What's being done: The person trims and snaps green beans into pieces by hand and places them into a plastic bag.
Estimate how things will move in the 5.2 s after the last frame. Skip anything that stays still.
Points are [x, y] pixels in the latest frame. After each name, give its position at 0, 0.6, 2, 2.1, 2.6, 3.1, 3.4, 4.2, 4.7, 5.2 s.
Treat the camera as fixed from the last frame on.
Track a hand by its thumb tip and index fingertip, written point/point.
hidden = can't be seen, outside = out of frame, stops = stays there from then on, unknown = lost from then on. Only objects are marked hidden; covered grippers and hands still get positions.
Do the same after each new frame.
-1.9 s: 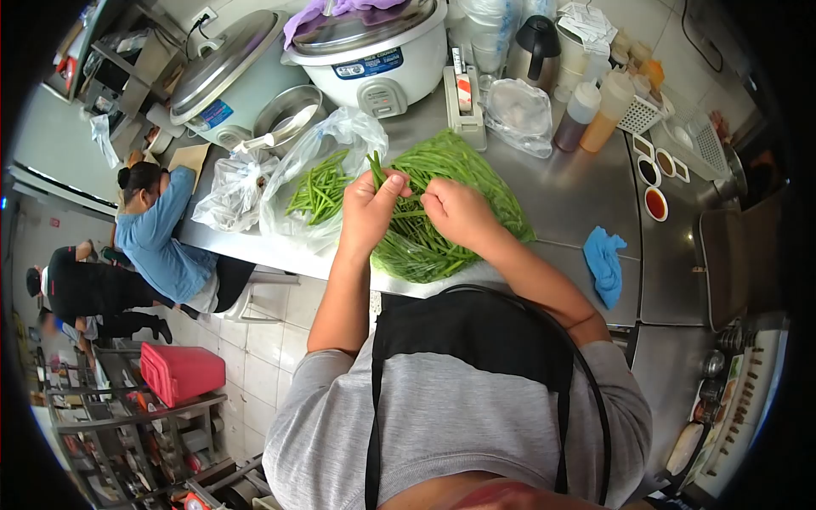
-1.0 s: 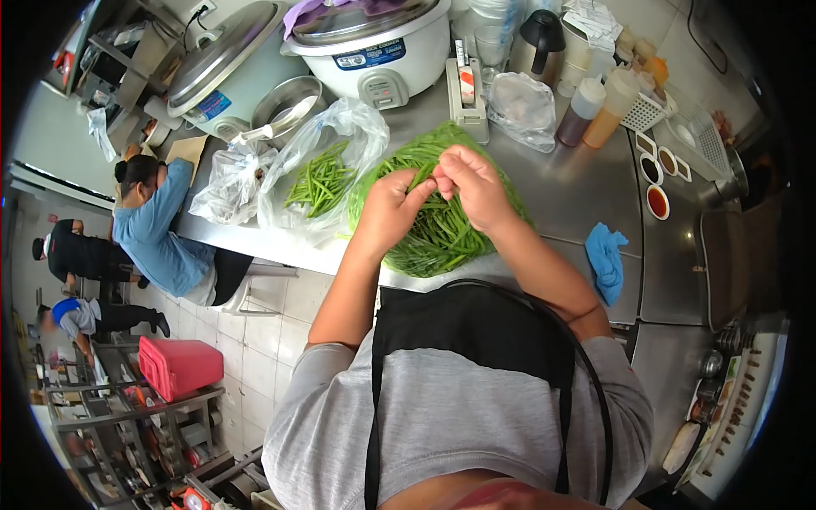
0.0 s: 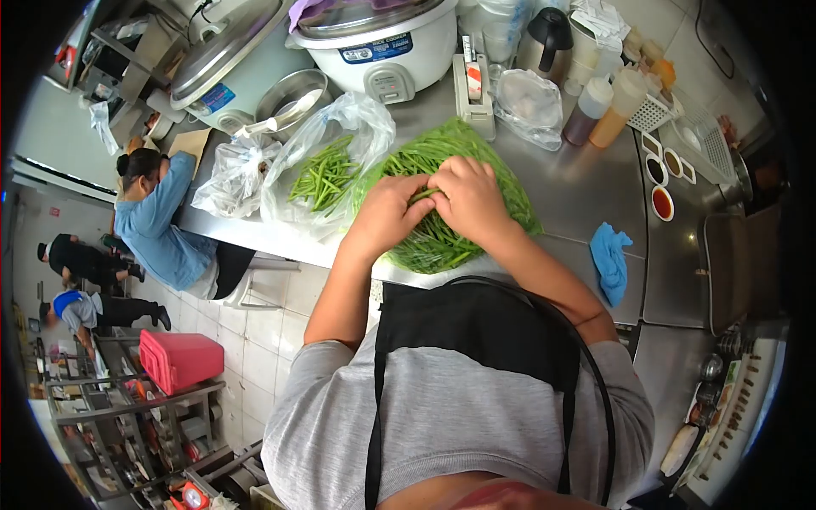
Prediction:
clear plastic bag of bean pieces: [324, 168] [324, 168] [324, 168] [324, 168] [327, 151] [329, 149] [324, 159] stops
green bean: [423, 194] [426, 184] [336, 190] hidden hidden hidden hidden hidden hidden hidden
handful of green beans: hidden hidden hidden hidden hidden hidden hidden [433, 181] [406, 177] [395, 169]
left hand: [431, 200]/[431, 183] [416, 199]/[413, 194] [346, 204]/[342, 187] [340, 202]/[335, 197] [313, 157]/[310, 154] [316, 153]/[311, 156] [386, 172]/[384, 135] [423, 199]/[421, 201] [379, 156]/[393, 165] [363, 145]/[383, 157]
right hand: [437, 196]/[435, 185] [445, 180]/[447, 180] [430, 209]/[428, 202] [428, 215]/[428, 205] [445, 198]/[450, 190] [452, 173]/[458, 170] [455, 173]/[461, 167] [442, 178]/[440, 181] [435, 193]/[428, 181] [427, 200]/[429, 203]

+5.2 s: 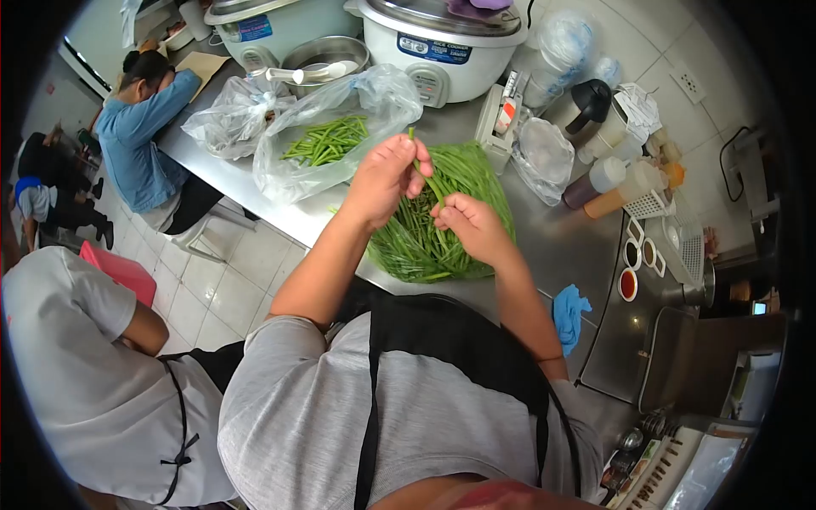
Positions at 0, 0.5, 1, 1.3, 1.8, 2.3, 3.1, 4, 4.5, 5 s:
handful of green beans: [425, 172] [431, 185] [437, 179] [420, 167] [441, 180] [430, 172] [428, 156] [450, 178] [416, 162] [423, 168]
left hand: [409, 137]/[422, 157] [417, 153]/[426, 169] [422, 148]/[419, 162] [426, 168]/[421, 174] [437, 178]/[436, 171] [432, 160]/[435, 162] [424, 165]/[432, 174] [439, 197]/[440, 192] [403, 184]/[400, 180] [411, 193]/[407, 188]
right hand: [440, 212]/[439, 216] [458, 189]/[468, 197] [457, 220]/[462, 215] [460, 215]/[463, 210] [444, 212]/[442, 204] [446, 215]/[453, 220] [448, 203]/[451, 184] [484, 177]/[474, 189] [440, 181]/[443, 175] [437, 185]/[440, 175]

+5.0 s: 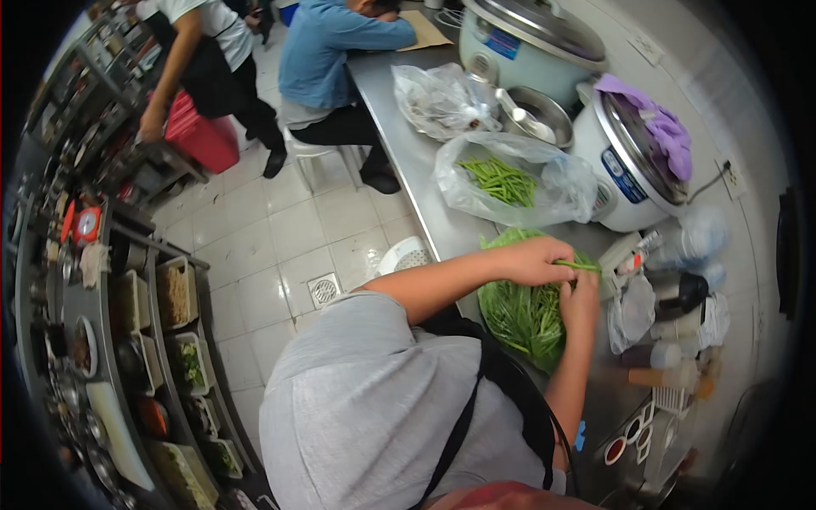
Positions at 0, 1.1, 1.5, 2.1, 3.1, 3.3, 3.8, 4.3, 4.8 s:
handful of green beans: [576, 265] [587, 282] [567, 226] [584, 264] [534, 190] hidden hidden hidden hidden
green bean: hidden hidden hidden hidden hidden hidden [590, 297] [591, 282] [592, 265]
left hand: [568, 279]/[564, 273] [580, 292]/[578, 292] [577, 236]/[578, 242] [590, 261]/[591, 268] [537, 202]/[540, 180] [574, 246]/[581, 232] [579, 304]/[583, 293] [585, 287]/[584, 281] [595, 261]/[596, 269]
right hand: [569, 283]/[576, 277] [598, 299]/[595, 296] [576, 300]/[575, 291] [596, 303]/[587, 300] [561, 318]/[567, 309] [591, 308]/[595, 303] [600, 305]/[602, 302] [612, 326]/[600, 334] [565, 311]/[570, 302]

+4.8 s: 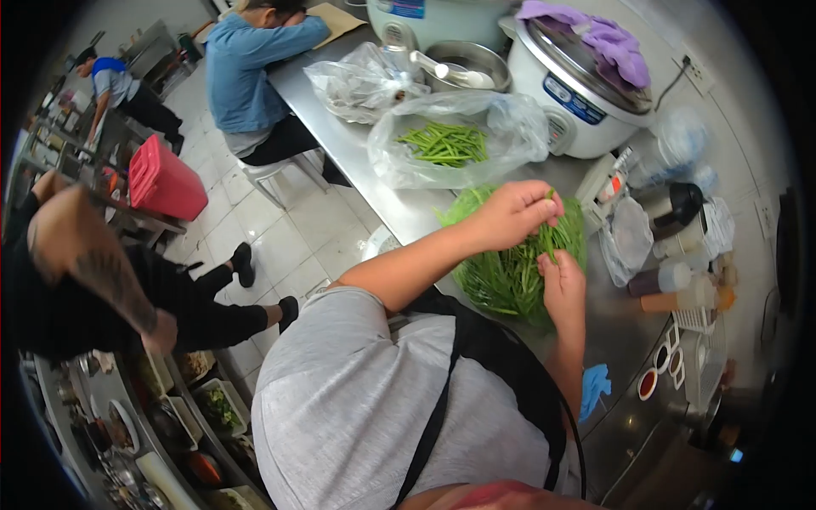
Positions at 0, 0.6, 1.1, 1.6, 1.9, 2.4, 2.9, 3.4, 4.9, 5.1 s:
green bean: [551, 210] [542, 219] [464, 132] hidden hidden hidden hidden hidden hidden hidden
handful of green beans: hidden hidden hidden hidden [549, 245] [562, 245] [557, 218] [564, 221] [559, 209] [546, 224]
left hand: [553, 205]/[558, 213] [545, 194]/[549, 203] [468, 122]/[469, 113] [523, 204]/[533, 191] [538, 241]/[542, 237] [554, 242]/[555, 239] [554, 214]/[557, 215] [567, 200]/[568, 205] [551, 176]/[557, 183] [550, 179]/[561, 190]
right hand: [543, 263]/[546, 252] [556, 253]/[552, 253] [546, 253]/[551, 243] [527, 253]/[533, 253] [554, 256]/[563, 251] [568, 249]/[566, 256] [607, 276]/[592, 291] [569, 256]/[570, 256] [566, 251]/[567, 259] [543, 266]/[550, 272]

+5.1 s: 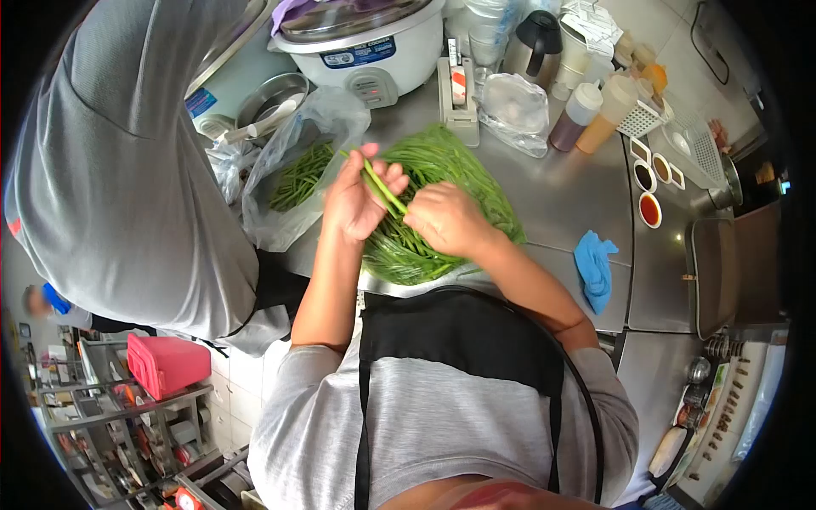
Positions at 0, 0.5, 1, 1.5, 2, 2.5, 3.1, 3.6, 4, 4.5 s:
handful of green beans: [380, 186] [354, 161] [393, 188] [287, 167] hidden hidden hidden hidden hidden hidden
handful of green beans: hidden hidden hidden hidden hidden [393, 171] [389, 167] [420, 185] [409, 191] [398, 190]
left hand: [352, 148]/[372, 147] [362, 161]/[378, 165] [399, 197]/[404, 203] [294, 162]/[280, 146] [332, 167]/[327, 144] [390, 177]/[377, 147] [377, 156]/[395, 162] [422, 198]/[426, 212] [399, 189]/[398, 196] [390, 200]/[381, 194]
right hand: [406, 221]/[421, 219] [419, 204]/[431, 199] [406, 190]/[414, 197] [402, 195]/[413, 193] [392, 229]/[404, 221] [422, 189]/[431, 183] [430, 168]/[423, 182] [425, 167]/[424, 172] [420, 177]/[419, 192] [420, 196]/[428, 189]

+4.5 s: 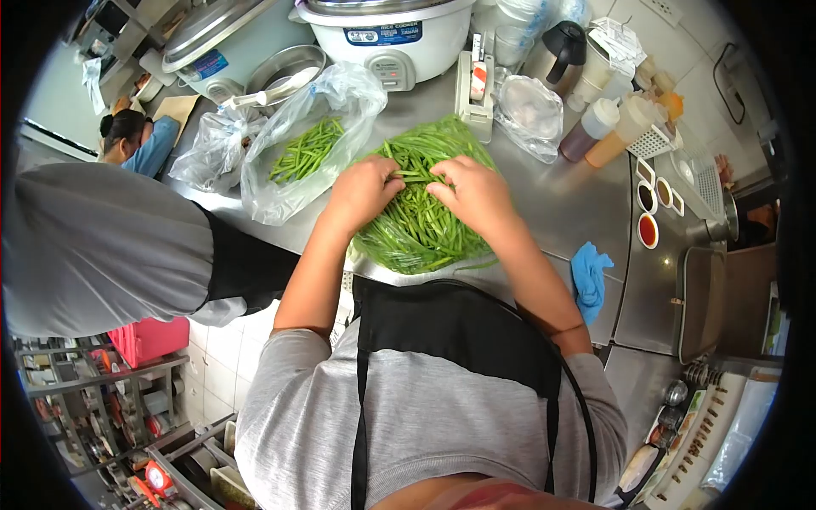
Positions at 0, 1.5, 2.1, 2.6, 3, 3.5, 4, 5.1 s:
handful of green beans: [411, 176] [411, 152] [340, 142] [417, 166] [417, 170] [401, 155] [303, 113] hidden
left hand: [400, 185]/[392, 178] [422, 151]/[426, 154] [363, 146]/[365, 145] [433, 178]/[434, 180] [429, 169]/[433, 183] [407, 149]/[415, 157] [312, 122]/[306, 114] [387, 191]/[383, 189]
right hand: [433, 185]/[441, 179] [470, 168]/[464, 182] [437, 223]/[435, 217] [452, 166]/[444, 160] [452, 147]/[458, 145] [431, 182]/[431, 191] [428, 184]/[431, 182] [408, 224]/[410, 221]

